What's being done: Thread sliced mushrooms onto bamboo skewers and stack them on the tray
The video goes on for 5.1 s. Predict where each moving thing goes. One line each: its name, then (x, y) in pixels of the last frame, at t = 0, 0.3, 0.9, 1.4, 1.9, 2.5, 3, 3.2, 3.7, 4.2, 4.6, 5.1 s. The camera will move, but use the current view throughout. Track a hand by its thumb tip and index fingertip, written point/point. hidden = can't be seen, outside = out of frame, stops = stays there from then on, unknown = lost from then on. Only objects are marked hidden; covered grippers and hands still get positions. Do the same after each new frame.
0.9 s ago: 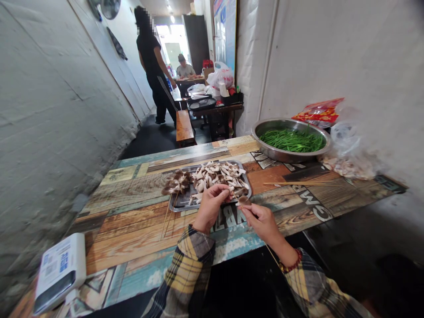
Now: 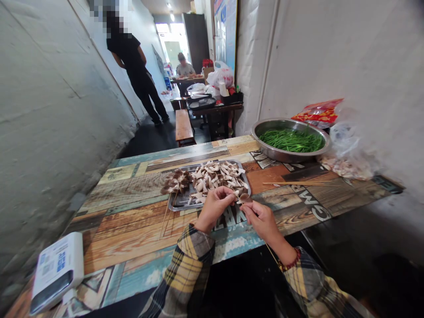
mushroom slice: hidden hidden hidden hidden hidden (221, 187) (222, 188) (221, 187) (223, 187) (223, 186) (226, 188) (239, 216)
left hand: (238, 195)/(235, 197) (241, 198)/(240, 199) (239, 193)/(239, 199) (227, 188)/(230, 185) (225, 194)/(226, 194) (224, 187)/(224, 189) (222, 188)/(223, 180) (224, 189)/(223, 181) (225, 187)/(226, 188) stops

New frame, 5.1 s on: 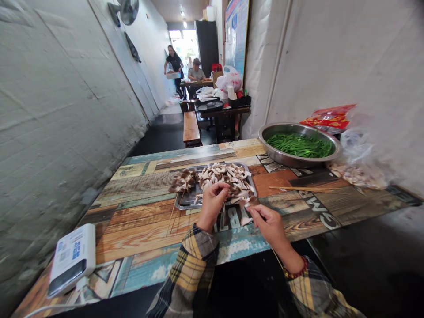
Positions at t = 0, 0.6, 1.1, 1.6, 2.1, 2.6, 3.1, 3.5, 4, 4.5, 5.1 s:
bamboo skewer with mushroom slices: (252, 208) (261, 201) (258, 206) (249, 210) (250, 210) (250, 209) (250, 207) (249, 206) (251, 207) (258, 201) (259, 203)
mushroom slice: (244, 218) (251, 221) (238, 192) (234, 189) (235, 189) (240, 195) (246, 194) (244, 193) (247, 194) hidden hidden
left hand: (231, 189)/(230, 188) (250, 226)/(254, 222) (238, 190)/(237, 191) (235, 189)/(232, 189) (236, 190)/(232, 190) (240, 194)/(238, 194) (245, 194)/(246, 196) (241, 192)/(242, 199) (245, 195)/(245, 203) (222, 182)/(225, 181) (217, 194)/(222, 195)
right hand: (251, 209)/(247, 213) (259, 202)/(255, 206) (256, 206)/(251, 208) (247, 212)/(243, 217) (248, 211)/(244, 218) (250, 210)/(247, 217) (251, 209)/(249, 215) (250, 209)/(245, 212) (252, 210)/(247, 212) (259, 204)/(254, 207) (259, 204)/(254, 209)

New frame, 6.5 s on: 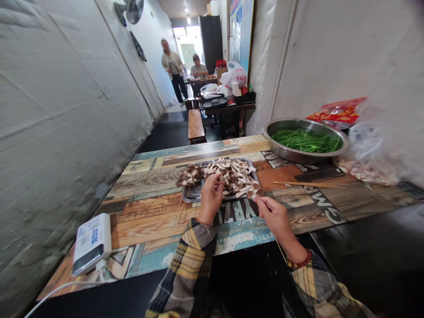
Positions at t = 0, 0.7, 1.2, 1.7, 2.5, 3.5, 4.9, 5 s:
bamboo skewer with mushroom slices: (256, 198) (254, 199) (249, 205) stops
mushroom slice: hidden (224, 185) (232, 189) (232, 186) (233, 187) (241, 190) hidden hidden
left hand: (222, 186)/(224, 175) (225, 186)/(225, 185) (230, 184)/(232, 189) (232, 185)/(232, 186) (233, 186)/(232, 186) (241, 191)/(239, 194) (224, 183)/(220, 181) (224, 183)/(219, 176)
right hand: (257, 201)/(253, 202) (257, 202)/(252, 204) (248, 208)/(245, 213) stops

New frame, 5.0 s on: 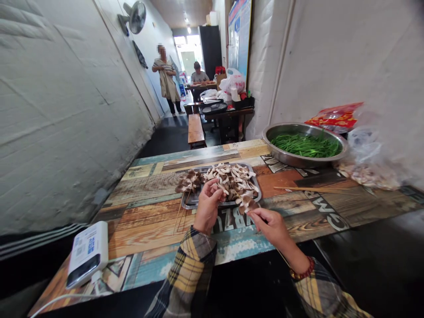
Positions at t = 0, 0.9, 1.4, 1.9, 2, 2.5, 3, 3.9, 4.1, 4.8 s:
bamboo skewer with mushroom slices: (250, 211) (249, 212) (249, 212) (249, 211) (249, 211) (248, 210) (249, 210) (260, 201) (261, 201) (257, 205)
mushroom slice: (222, 188) (232, 191) (232, 191) (235, 193) (236, 193) (238, 195) (241, 200) hidden hidden hidden
left hand: (224, 190)/(219, 182) (231, 193)/(231, 190) (231, 192)/(231, 190) (234, 194)/(234, 193) (235, 195)/(234, 193) (236, 193)/(237, 192) (241, 199)/(239, 203) (216, 189)/(218, 188) (211, 191)/(215, 190) (219, 193)/(220, 196)
right hand: (251, 214)/(247, 218) (249, 215)/(246, 219) (249, 215)/(246, 219) (250, 214)/(246, 219) (250, 214)/(246, 219) (250, 214)/(247, 219) (250, 214)/(246, 219) (262, 205)/(257, 206) (262, 204)/(257, 207) (259, 207)/(254, 209)

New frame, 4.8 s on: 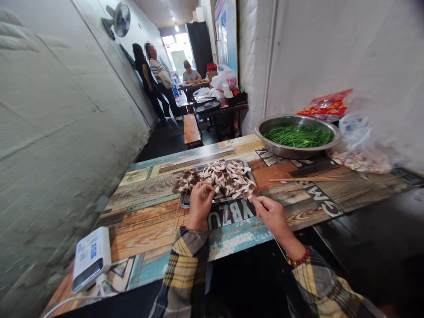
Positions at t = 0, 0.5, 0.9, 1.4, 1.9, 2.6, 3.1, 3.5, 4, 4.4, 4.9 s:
bamboo skewer with mushroom slices: (252, 199) (244, 207) (241, 208) (243, 208) (243, 207) (246, 204) stops
mushroom slice: (216, 189) (222, 188) (223, 188) (225, 190) (229, 194) (239, 191) (238, 189) (241, 190) stops
left hand: (215, 191)/(215, 193) (223, 190)/(223, 189) (223, 190)/(223, 190) (224, 191)/(223, 193) (231, 195)/(228, 197) (238, 191)/(239, 196) (237, 187)/(238, 191) (241, 188)/(241, 194) (241, 189)/(241, 195) (244, 193)/(242, 192) (247, 198)/(243, 195)
right hand: (254, 201)/(250, 204) (245, 210)/(243, 216) (244, 212)/(241, 218) (244, 211)/(242, 218) (245, 210)/(243, 217) (246, 207)/(244, 213) (249, 205)/(246, 210) (250, 204)/(246, 207) (249, 206)/(246, 209) (248, 204)/(246, 210) (247, 208)/(245, 213)

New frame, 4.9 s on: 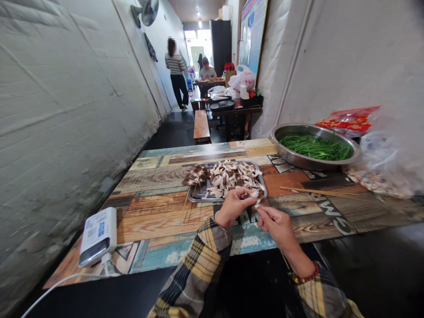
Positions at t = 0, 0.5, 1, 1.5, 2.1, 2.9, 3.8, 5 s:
bamboo skewer with mushroom slices: (258, 206) (264, 205) (280, 201) (276, 200) (265, 206) (263, 206) (266, 204) (261, 203)
mushroom slice: hidden hidden hidden hidden (249, 180) (251, 180) (256, 181) (258, 184)
left hand: (260, 200)/(255, 196) (260, 199)/(257, 191) (251, 187)/(253, 188) (255, 180)/(253, 183) (248, 179)/(248, 178) (250, 183)/(245, 182) (253, 185)/(248, 185) (258, 186)/(256, 191)
right hand: (258, 210)/(254, 215) (265, 206)/(262, 211) (279, 204)/(275, 205) (278, 203)/(271, 204) (266, 210)/(259, 213) (265, 209)/(258, 212) (265, 206)/(260, 212) (261, 207)/(257, 209)

